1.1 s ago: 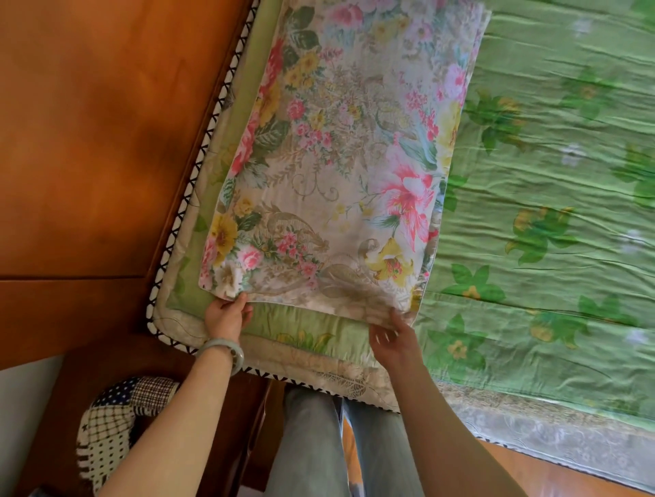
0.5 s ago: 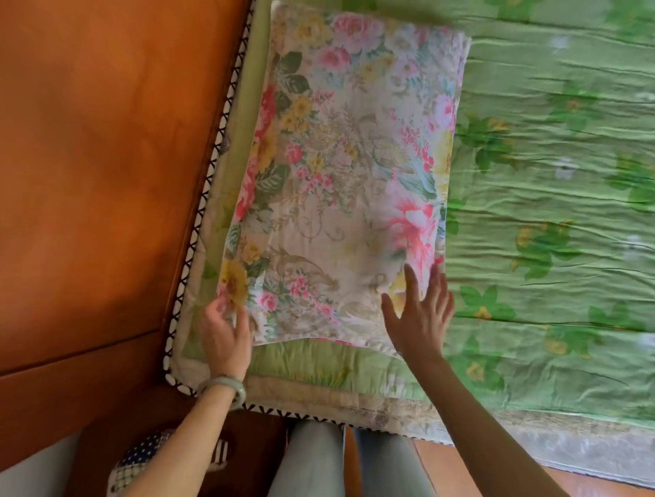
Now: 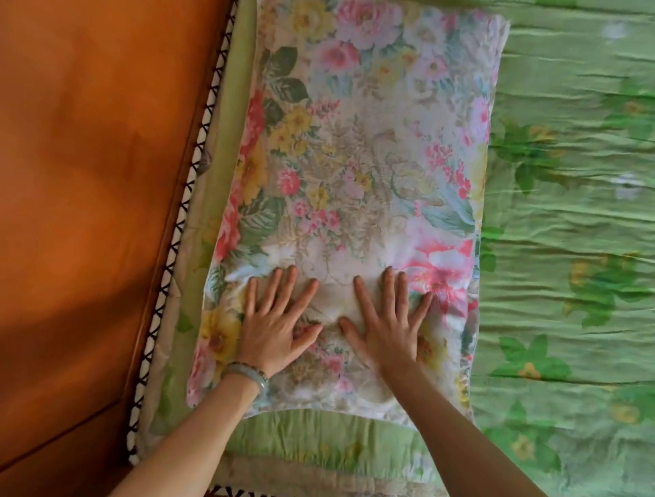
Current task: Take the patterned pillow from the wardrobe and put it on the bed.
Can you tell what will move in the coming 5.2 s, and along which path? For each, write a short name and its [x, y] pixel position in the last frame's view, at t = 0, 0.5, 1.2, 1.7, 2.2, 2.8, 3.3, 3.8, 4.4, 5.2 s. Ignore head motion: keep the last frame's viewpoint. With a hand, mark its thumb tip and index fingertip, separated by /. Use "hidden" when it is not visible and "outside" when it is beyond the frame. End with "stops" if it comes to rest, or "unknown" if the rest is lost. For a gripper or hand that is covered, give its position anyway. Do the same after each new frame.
left hand: [318, 324]/[311, 280] [352, 217]/[334, 173] [358, 144]/[340, 98] [360, 134]/[344, 105] [371, 57]/[355, 25] [373, 22]/outside [384, 30]/[383, 7] [310, 36]/[288, 6] [332, 120]/[323, 88] [339, 192]/[340, 159]
right hand: [344, 312]/[362, 274] [364, 217]/[389, 177] [382, 150]/[411, 105] [369, 138]/[390, 105] [394, 63]/[416, 26] [393, 25]/outside outside [455, 46]/[482, 23] [375, 107]/[386, 72] [356, 184]/[363, 146]

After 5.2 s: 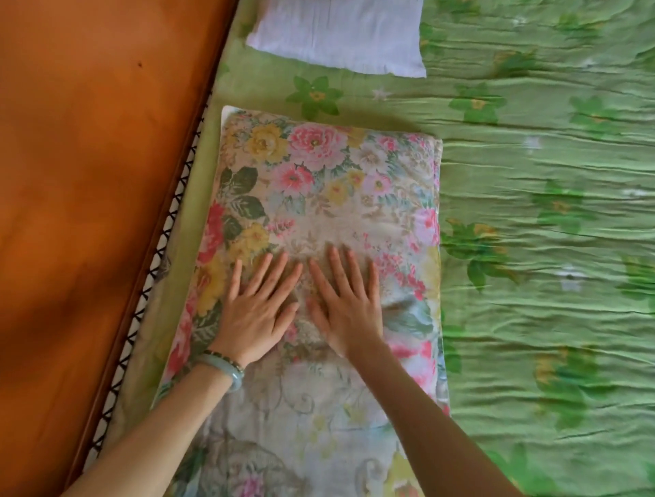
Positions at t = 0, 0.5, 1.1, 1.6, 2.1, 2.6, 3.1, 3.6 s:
floral patterned pillow: [315, 297] [315, 297] [315, 297] [315, 297] [315, 297] [313, 305] [308, 320] [299, 398]
left hand: [296, 302]/[296, 267] [243, 304]/[220, 264] [257, 392]/[238, 343] [282, 487]/[274, 433] outside/[198, 469] outside outside outside
right hand: [312, 295]/[317, 256] [390, 314]/[416, 278] [355, 397]/[369, 349] [287, 490]/[287, 438] outside/[383, 472] outside outside outside

